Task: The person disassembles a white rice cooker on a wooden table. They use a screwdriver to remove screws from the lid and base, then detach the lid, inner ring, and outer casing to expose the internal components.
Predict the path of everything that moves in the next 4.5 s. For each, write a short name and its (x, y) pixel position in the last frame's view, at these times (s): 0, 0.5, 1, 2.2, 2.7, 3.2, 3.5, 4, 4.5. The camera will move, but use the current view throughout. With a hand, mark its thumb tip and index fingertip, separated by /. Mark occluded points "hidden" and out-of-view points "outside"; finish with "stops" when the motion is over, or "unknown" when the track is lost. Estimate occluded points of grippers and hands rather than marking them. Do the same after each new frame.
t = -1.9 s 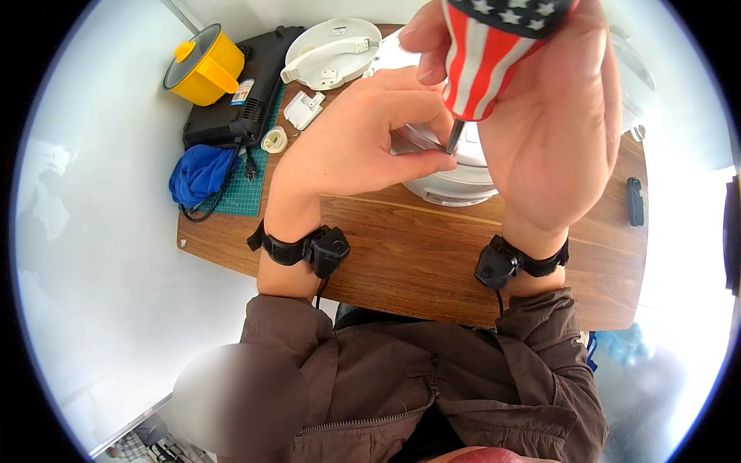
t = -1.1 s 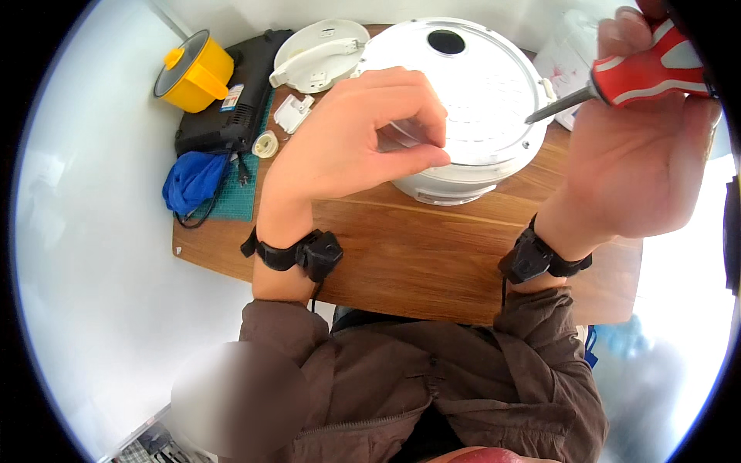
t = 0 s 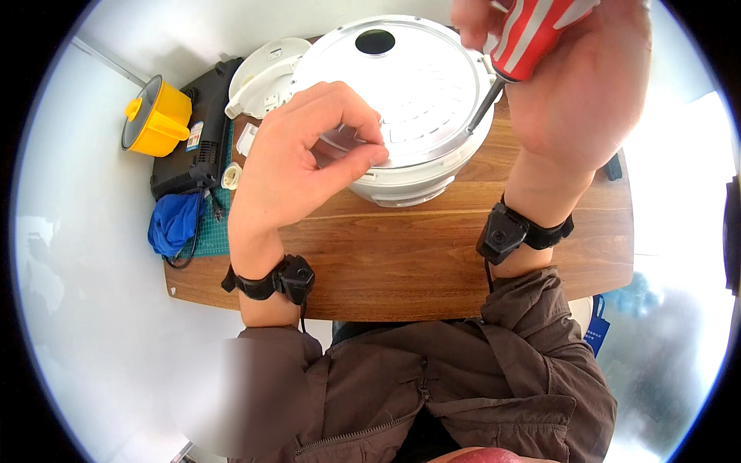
stars-and-stripes screwdriver: (524, 44) (514, 59) hidden hidden hidden hidden hidden hidden hidden
small metal screw: (469, 132) (469, 133) hidden (434, 138) (428, 136) stops
left hand: (375, 151)/(373, 139) (370, 151)/(370, 142) (379, 149)/(372, 136) (440, 138)/(436, 126) (433, 140)/(431, 129) stops

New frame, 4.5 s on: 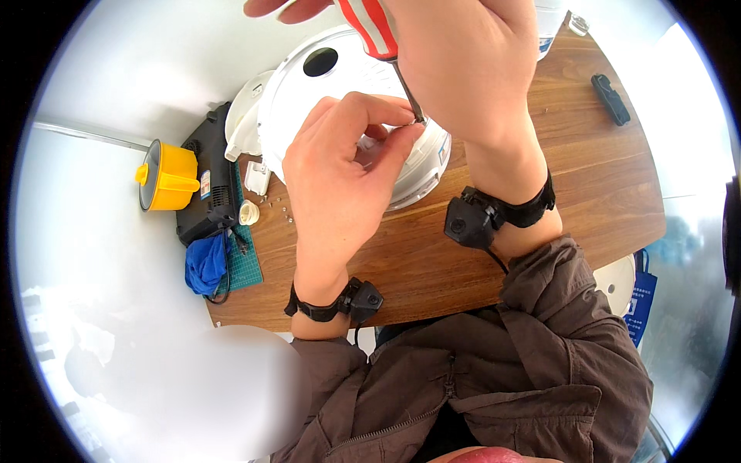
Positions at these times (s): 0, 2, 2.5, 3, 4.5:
stars-and-stripes screwdriver: hidden outside hidden hidden (585, 1)
round metal inner lid plate: (330, 89) (330, 89) (330, 89) (330, 89) (355, 100)
small metal screw: (420, 122) (331, 118) (290, 223) (290, 223) hidden
left hand: (407, 131)/(397, 123) (325, 137)/(304, 133) (288, 228)/(280, 229) (289, 231)/(281, 220) (346, 213)/(343, 78)

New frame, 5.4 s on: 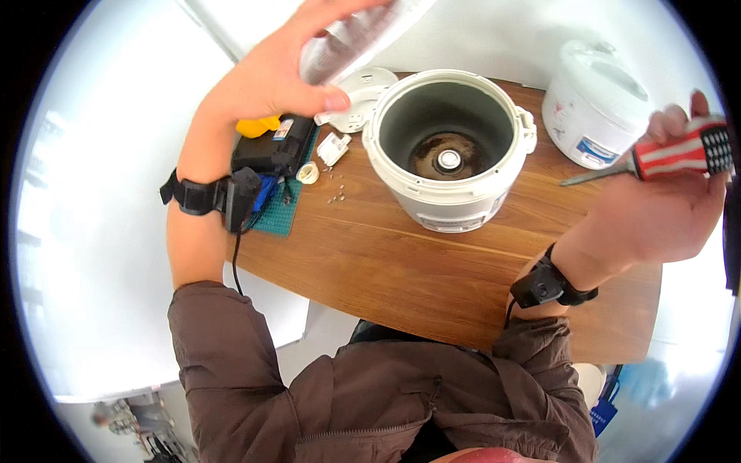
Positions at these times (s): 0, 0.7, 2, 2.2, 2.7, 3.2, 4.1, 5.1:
stars-and-stripes screwdriver: (666, 156) (643, 127) (660, 158) (659, 156) (661, 155) (665, 155) (522, 214) (505, 231)
round metal inner lid plate: (359, 35) (355, 96) (361, 90) (361, 90) (361, 90) (361, 90) hidden hidden
white plastic lid ring: (448, 132) (448, 132) (450, 134) (442, 127) (438, 120) (445, 134) (414, 119) (430, 164)
white rice cooker body: (448, 153) (448, 153) (450, 150) (452, 153) (453, 154) (447, 152) (418, 166) (427, 189)
left hand: (351, 113)/(392, 9) (364, 121)/(361, 86) (442, 200)/(425, 186) (450, 202)/(418, 181) (454, 219)/(419, 173) (417, 220)/(402, 187) (329, 157)/(349, 102) (322, 111)/(352, 117)

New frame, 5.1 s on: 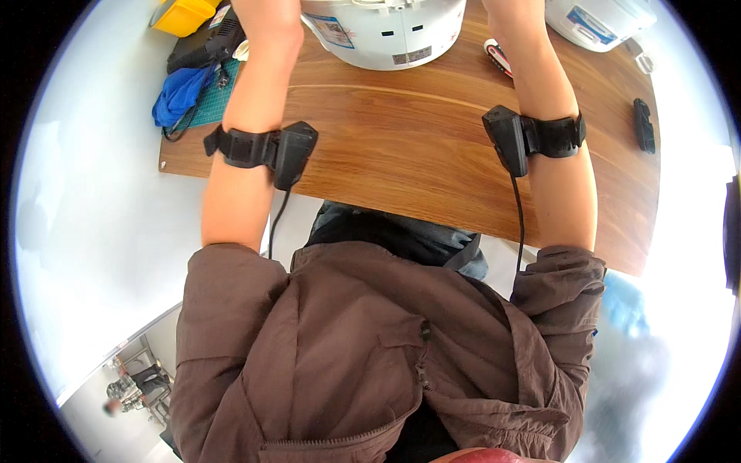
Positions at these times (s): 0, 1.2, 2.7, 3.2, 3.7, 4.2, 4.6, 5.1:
white plastic lid ring: (388, 2) (381, 5) hidden hidden hidden (391, 2) outside outside
white rice cooker body: (386, 25) (409, 29) (394, 32) (390, 39) (402, 36) (400, 31) (396, 19) (399, 18)
left hand: outside (388, 9)/outside (360, 16)/outside (366, 15)/outside (362, 16)/outside (356, 10)/outside (356, 6)/outside (366, 13)/outside

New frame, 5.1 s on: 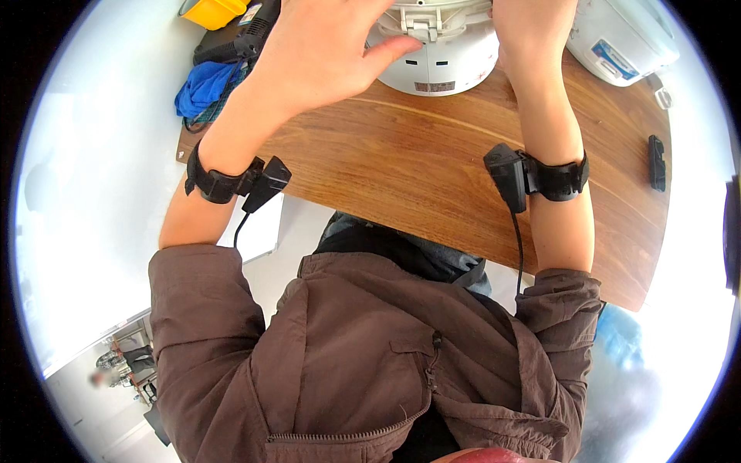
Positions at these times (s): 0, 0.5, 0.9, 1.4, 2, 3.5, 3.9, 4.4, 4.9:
white plastic lid ring: (428, 9) (431, 9) (437, 10) outside outside outside outside outside outside
white rice cooker body: (433, 49) (435, 48) (438, 49) (441, 24) (400, 5) outside stops
left hand: (401, 39)/outside (409, 42)/outside (410, 26)/outside outside (386, 4)/outside (412, 25)/(400, 3) (418, 24)/(407, 1) (420, 22)/outside (423, 23)/outside

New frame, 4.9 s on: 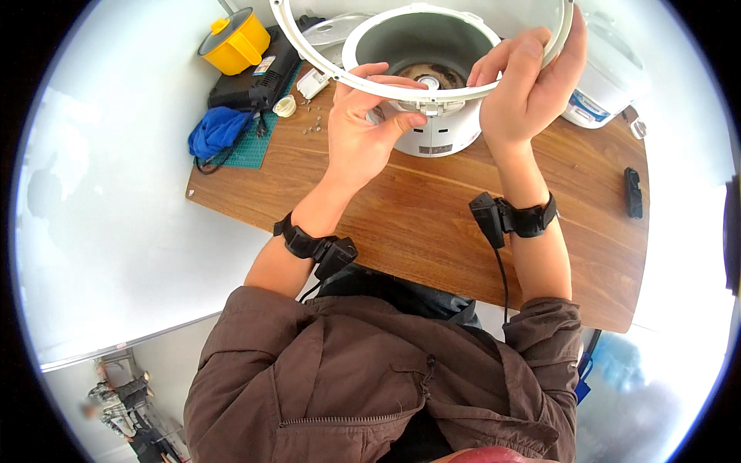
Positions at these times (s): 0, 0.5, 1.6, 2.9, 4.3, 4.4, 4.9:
stars-and-stripes screwdriver: (537, 172) (537, 172) (537, 172) (537, 172) (497, 133) (497, 133) (504, 133)
white plastic lid ring: (423, 21) (426, 35) (559, 41) (335, 32) stops
white rice cooker body: (421, 80) (424, 76) (424, 64) stops
left hand: (428, 122)/(422, 97) (427, 118)/(422, 97) (424, 122)/(408, 74) (295, 43)/(300, 47) (460, 117)/(421, 91) (459, 119)/(419, 92) (429, 115)/(417, 88)
right hand: (527, 38)/(552, 2) (550, 57)/(523, 50) (586, 62)/(565, 81) (562, 38)/(559, 24) (508, 154)/(512, 125) (507, 154)/(510, 125) (506, 154)/(515, 121)

